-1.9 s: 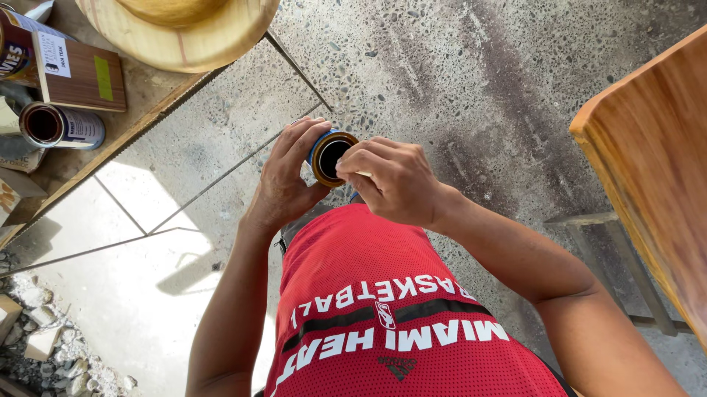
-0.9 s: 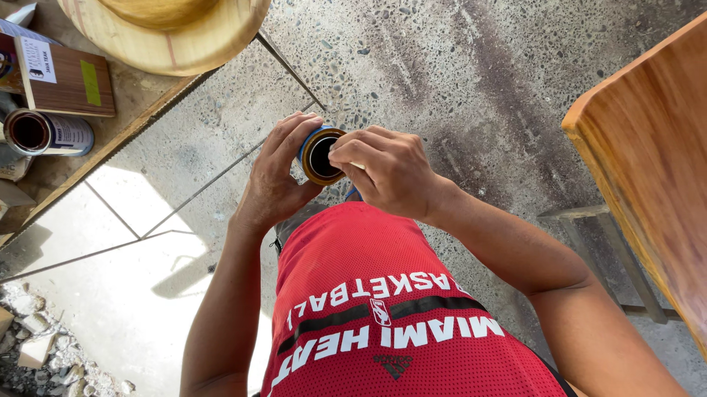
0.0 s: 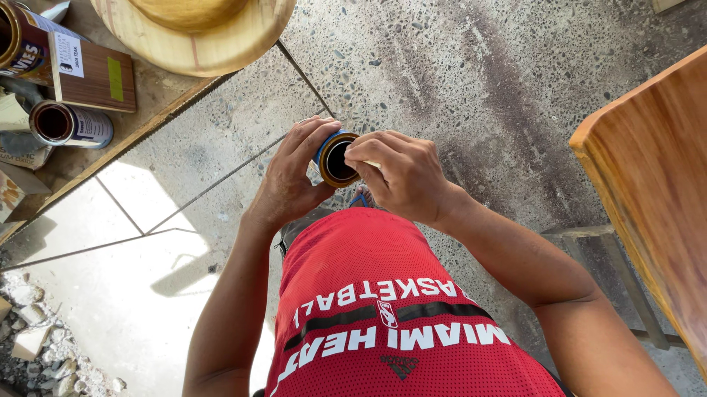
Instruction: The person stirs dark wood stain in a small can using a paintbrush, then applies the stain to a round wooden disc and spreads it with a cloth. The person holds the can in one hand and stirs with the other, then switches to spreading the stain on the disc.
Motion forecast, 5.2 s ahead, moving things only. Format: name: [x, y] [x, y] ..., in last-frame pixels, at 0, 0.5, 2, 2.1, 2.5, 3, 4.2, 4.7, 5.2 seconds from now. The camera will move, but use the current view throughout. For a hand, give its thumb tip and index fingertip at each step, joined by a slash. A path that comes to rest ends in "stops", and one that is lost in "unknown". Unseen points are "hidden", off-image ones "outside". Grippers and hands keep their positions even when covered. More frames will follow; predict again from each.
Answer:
small blue stain can with gold rim: [337, 159] [347, 163] [358, 116] [352, 116] [340, 113] [353, 81] [349, 73] [355, 70] [356, 71]
thin paintbrush with cream-tipped handle: [358, 161] [364, 175] [379, 114] [369, 123] [359, 110] [369, 86] [370, 63] [372, 65] [372, 70]
left hand: [340, 181]/[337, 124] [349, 185]/[346, 129] [362, 139]/[359, 73] [356, 143]/[351, 77] [347, 138]/[338, 74] [358, 111]/[352, 40] [357, 102]/[348, 31] [363, 100]/[353, 27] [363, 102]/[354, 30]
right hand: [350, 165]/[352, 157] [357, 175]/[361, 169] [375, 122]/[376, 113] [366, 125]/[369, 116] [349, 118]/[351, 109] [363, 87]/[365, 75] [359, 73]/[360, 65] [368, 72]/[366, 61] [368, 72]/[369, 64]

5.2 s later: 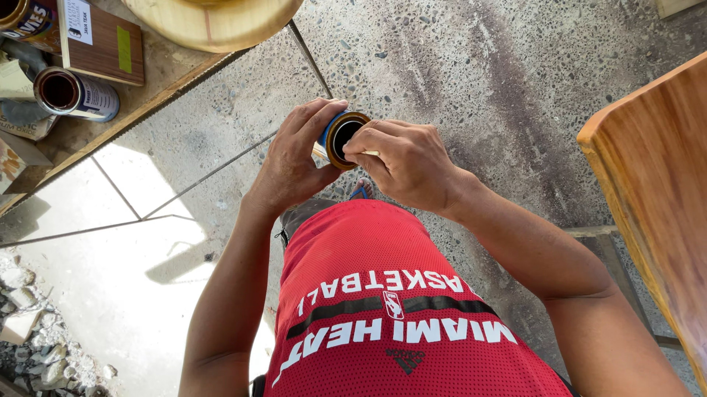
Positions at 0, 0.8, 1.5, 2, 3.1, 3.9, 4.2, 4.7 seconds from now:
small blue stain can with gold rim: [344, 140] [339, 150] [349, 157] [354, 160] [353, 123] [349, 127] [340, 133] [332, 137]
thin paintbrush with cream-tipped handle: [357, 151] [359, 152] [448, 150] [484, 153] [378, 124] [369, 130] [364, 128] [354, 137]
left hand: [349, 166]/[342, 105] [345, 173]/[341, 112] [356, 188]/[344, 126] [361, 193]/[351, 127] [365, 151]/[356, 84] [358, 157]/[355, 87] [350, 160]/[345, 90] [341, 168]/[337, 99]
right hand: [353, 151]/[354, 146] [352, 160]/[352, 151] [488, 146]/[495, 141] [518, 149]/[528, 147] [366, 128]/[372, 119] [360, 131]/[365, 120] [352, 135]/[353, 127] [342, 144]/[342, 134]

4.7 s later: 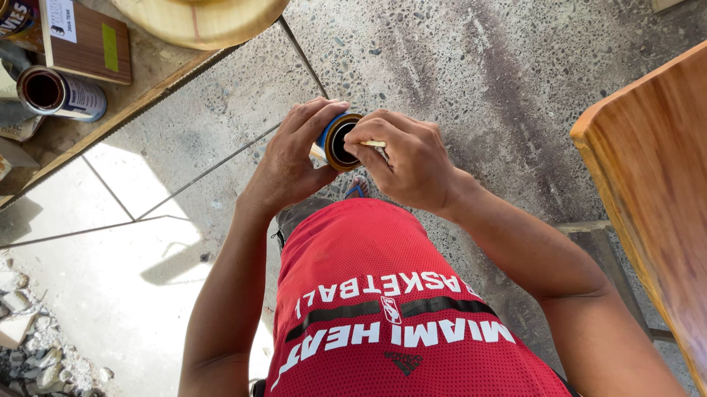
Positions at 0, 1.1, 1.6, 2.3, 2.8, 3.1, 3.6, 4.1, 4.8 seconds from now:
small blue stain can with gold rim: [339, 141] [249, 154] [171, 152] [196, 176] [194, 186] [188, 188] [185, 202] [188, 210] [194, 211]
thin paintbrush with cream-tipped handle: [360, 142] [332, 101] [221, 66] [211, 168] [196, 173] [213, 139] [242, 119] [234, 158] [248, 168]
left hand: [347, 170]/[344, 107] [283, 174]/[224, 129] [214, 163]/[139, 140] [227, 180]/[150, 161] [224, 189]/[152, 166] [221, 199]/[141, 176] [227, 211]/[144, 187] [225, 218]/[147, 198] [233, 217]/[153, 198]
right hand: [349, 149]/[349, 140] [366, 73]/[367, 70] [230, 27]/[244, 32] [216, 172]/[192, 166] [207, 189]/[189, 181] [226, 121]/[224, 117] [263, 83]/[261, 75] [260, 151]/[251, 144] [289, 160]/[286, 164]

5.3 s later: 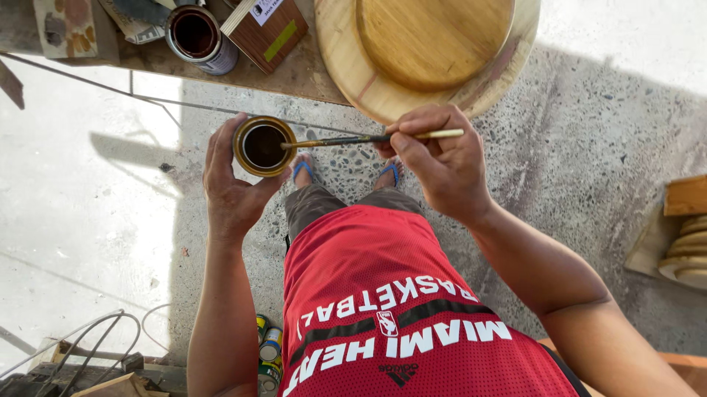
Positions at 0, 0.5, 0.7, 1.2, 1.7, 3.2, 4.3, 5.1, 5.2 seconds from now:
small blue stain can with gold rim: [264, 147] [196, 126] [193, 133] [191, 130] [200, 108] [251, 178] [322, 285] stops
thin paintbrush with cream-tipped handle: [372, 139] [258, 45] [231, 34] [240, 41] [271, 50] [269, 201] [352, 315] [344, 314] [345, 313]
left hand: [289, 166]/[241, 115] [223, 150]/[170, 97] [219, 157]/[169, 105] [218, 157]/[168, 101] [224, 135]/[176, 79] [267, 191]/[233, 154] [337, 293]/[313, 268] stops
right hand: [405, 141]/[410, 132] [271, 46]/[279, 39] [228, 31]/[235, 26] [239, 30]/[249, 30] [281, 42]/[292, 42] [268, 212]/[261, 202] [344, 320]/[347, 320] [336, 320]/[340, 318] [338, 320]/[341, 318]

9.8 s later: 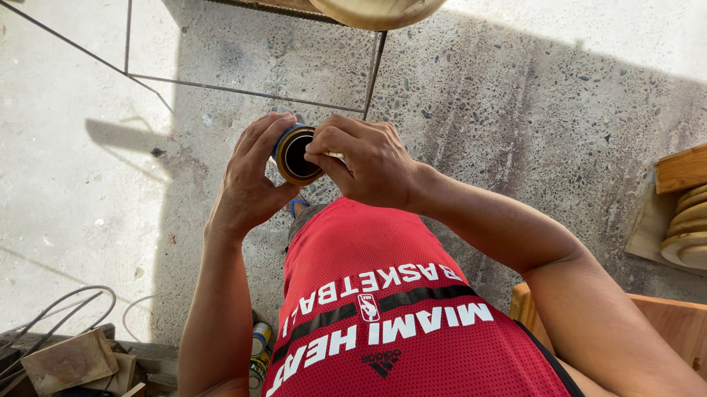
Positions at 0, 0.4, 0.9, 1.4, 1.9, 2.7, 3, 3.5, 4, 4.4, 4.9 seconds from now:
small blue stain can with gold rim: [298, 153] [297, 157] [296, 158] [300, 153] [283, 146] [278, 147] [275, 147] [280, 148] [291, 157] stops
thin paintbrush with cream-tipped handle: [319, 153] [317, 157] [310, 170] [317, 153] [354, 124] [368, 130] [367, 133] [360, 136] [309, 165] [311, 165] [307, 172]
left hand: [313, 174]/[292, 120] [313, 179]/[291, 124] [312, 180]/[290, 125] [312, 177]/[291, 120] [300, 179]/[266, 114] [295, 180]/[260, 115] [293, 179]/[260, 115] [291, 173]/[264, 113] [301, 178]/[280, 123] stops
right hand: [310, 163]/[315, 155] [307, 164]/[313, 158] [305, 171]/[305, 164] [308, 161]/[313, 150] [380, 114]/[382, 111] [394, 127]/[394, 125] [395, 136]/[399, 131] [368, 143]/[365, 141] [307, 171]/[306, 161] stops

